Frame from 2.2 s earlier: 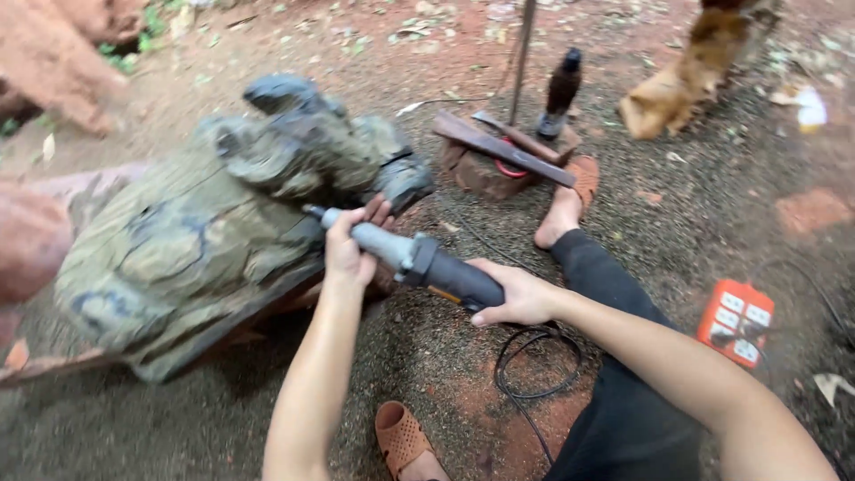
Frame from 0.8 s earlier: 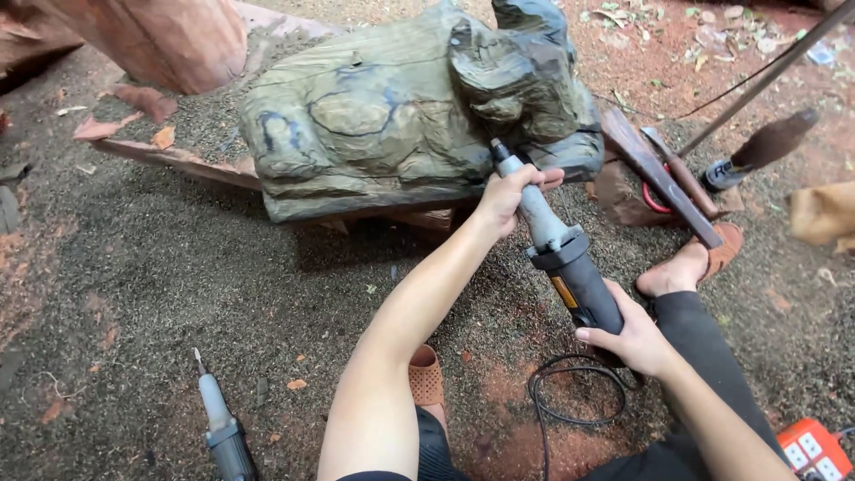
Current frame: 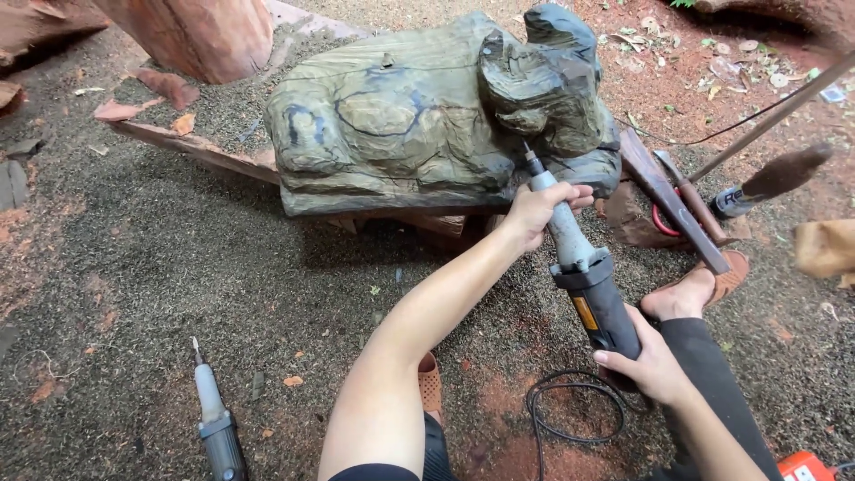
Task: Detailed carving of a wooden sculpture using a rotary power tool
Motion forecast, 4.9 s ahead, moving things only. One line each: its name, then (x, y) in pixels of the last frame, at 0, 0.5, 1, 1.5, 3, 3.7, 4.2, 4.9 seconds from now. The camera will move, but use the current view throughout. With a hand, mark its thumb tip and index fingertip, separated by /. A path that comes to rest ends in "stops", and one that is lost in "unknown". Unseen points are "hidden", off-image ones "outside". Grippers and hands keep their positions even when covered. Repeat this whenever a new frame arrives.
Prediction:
left hand: (575, 192)/(583, 190) (575, 204)/(586, 183) (573, 197)/(579, 178) (575, 200)/(582, 184) (580, 200)/(590, 180) (586, 202)/(592, 190) (592, 206)/(594, 185) (577, 205)/(588, 190)
right hand: (600, 358)/(608, 306) (605, 359)/(618, 301) (587, 355)/(604, 297) (589, 359)/(601, 301) (588, 355)/(602, 300) (595, 363)/(606, 306) (582, 358)/(600, 304) (583, 349)/(603, 290)

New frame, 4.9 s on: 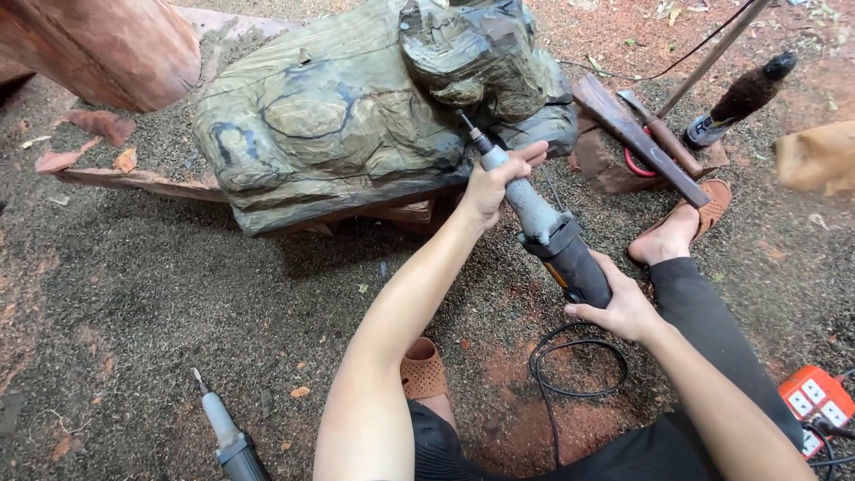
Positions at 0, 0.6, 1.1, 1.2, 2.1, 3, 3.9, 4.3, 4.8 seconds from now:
grey and black rotary grinder with power cord: (550, 234) (542, 233) (541, 234) (539, 230) (533, 235) (576, 217) (562, 206) (569, 212) (568, 213)
left hand: (528, 169)/(537, 151) (534, 171)/(537, 159) (521, 171)/(520, 170) (520, 170)/(517, 170) (511, 175)/(510, 179) (530, 134)/(538, 149) (537, 144)/(537, 126) (550, 139)/(541, 122) (544, 139)/(536, 120)
right hand: (565, 311)/(577, 248) (568, 315)/(576, 251) (553, 311)/(565, 248) (554, 310)/(565, 248) (552, 315)/(560, 254) (613, 310)/(625, 233) (582, 284)/(596, 221) (580, 287)/(596, 231) (578, 289)/(595, 234)

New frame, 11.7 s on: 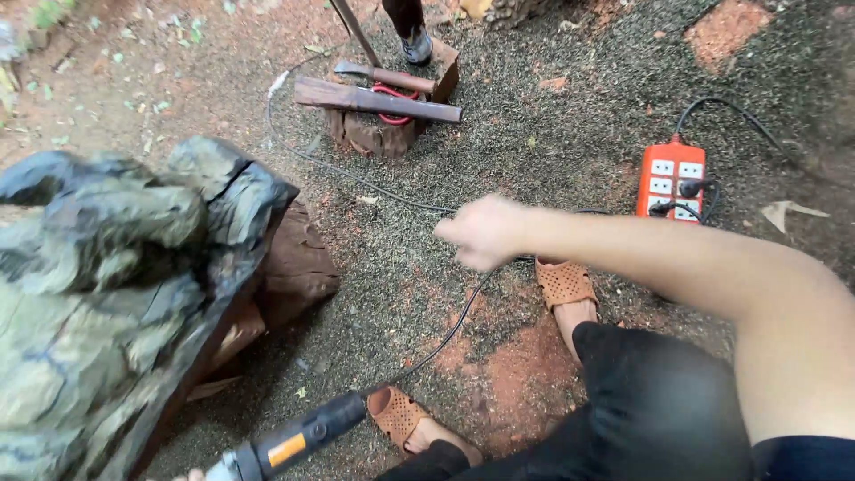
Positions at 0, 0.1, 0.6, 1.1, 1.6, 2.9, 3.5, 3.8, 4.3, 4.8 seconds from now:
grey and black rotary grinder with power cord: hidden (240, 445) (291, 354) (353, 327) (322, 299) (327, 284) (326, 286) (338, 278) (338, 281) (342, 274)
right hand: (465, 249)/(460, 238) (433, 316)/(405, 277) (396, 404)/(355, 350) (401, 358)/(380, 348) (364, 346)/(370, 340) (370, 327)/(377, 320) (364, 331)/(373, 325) (376, 327)/(377, 317) (372, 334)/(378, 325) (379, 325)/(387, 316)

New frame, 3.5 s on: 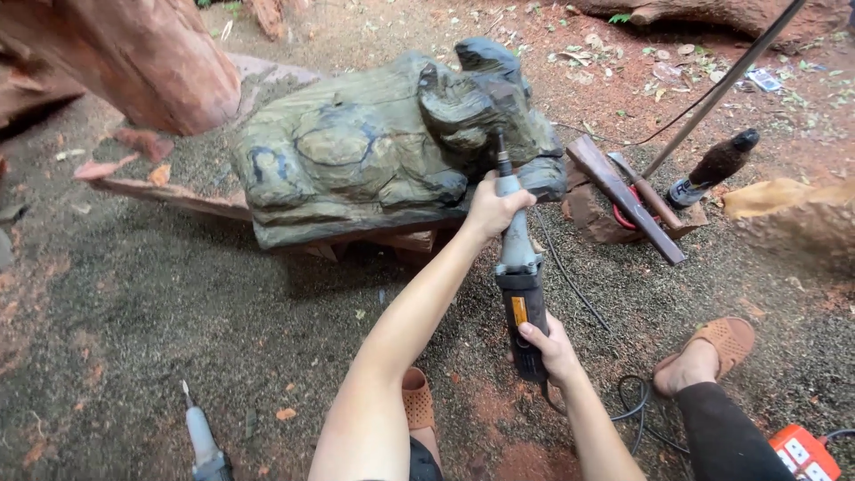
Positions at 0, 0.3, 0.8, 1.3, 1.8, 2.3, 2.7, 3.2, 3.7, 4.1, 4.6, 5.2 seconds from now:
grey and black rotary grinder with power cord: (518, 273) (522, 276) (526, 278) (536, 276) (536, 274) (540, 271) (537, 274) (533, 277) (530, 275) (527, 276) (536, 271) (557, 253)
left hand: (537, 200)/(522, 186) (540, 205)/(524, 185) (542, 207)/(531, 181) (552, 206)/(546, 183) (553, 202)/(542, 177) (556, 199)/(547, 183) (550, 204)/(543, 189) (545, 208)/(539, 189) (536, 208)/(540, 188) (526, 209)/(535, 190) (524, 206)/(533, 191) (518, 175)/(527, 174)
right hand: (516, 324)/(517, 327) (521, 330)/(518, 326) (518, 332)/(519, 330) (527, 331)/(532, 331) (526, 327)/(532, 329) (527, 326)/(531, 327) (528, 330)/(532, 329) (532, 330)/(534, 331) (525, 333)/(525, 333) (532, 329)/(534, 331) (546, 323)/(552, 317) (600, 346)/(607, 258)

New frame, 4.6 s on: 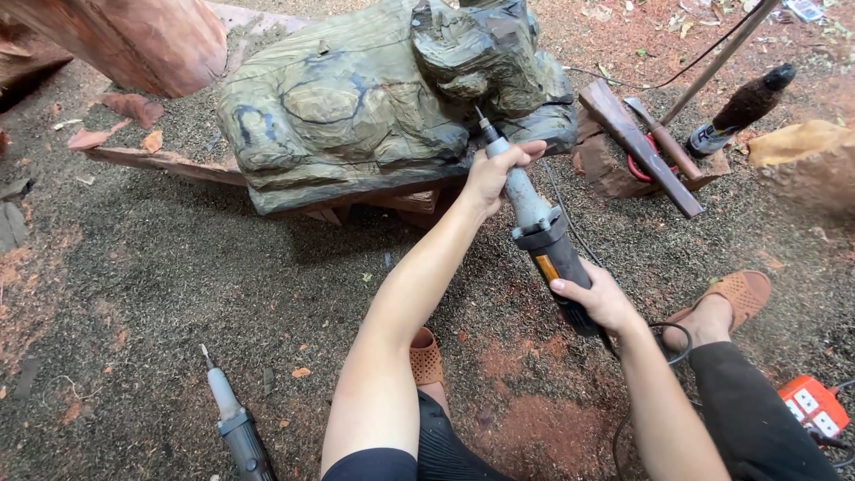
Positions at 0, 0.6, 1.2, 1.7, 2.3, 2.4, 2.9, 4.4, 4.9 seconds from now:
grey and black rotary grinder with power cord: (540, 230) (562, 210) (562, 214) (561, 214) (560, 213) (558, 212) (566, 217) (592, 212) (589, 214)
left hand: (526, 160)/(536, 144) (520, 126)/(530, 125) (522, 137)/(529, 134) (525, 139)/(534, 127) (525, 138)/(532, 130) (522, 138)/(529, 132) (532, 143)/(542, 131) (555, 138)/(557, 134) (553, 138)/(553, 128)
right hand: (551, 283)/(557, 277) (606, 305)/(616, 213) (601, 303)/(610, 217) (598, 305)/(609, 221) (594, 304)/(606, 220) (594, 302)/(605, 219) (599, 308)/(613, 225) (631, 306)/(639, 220) (625, 304)/(635, 220)

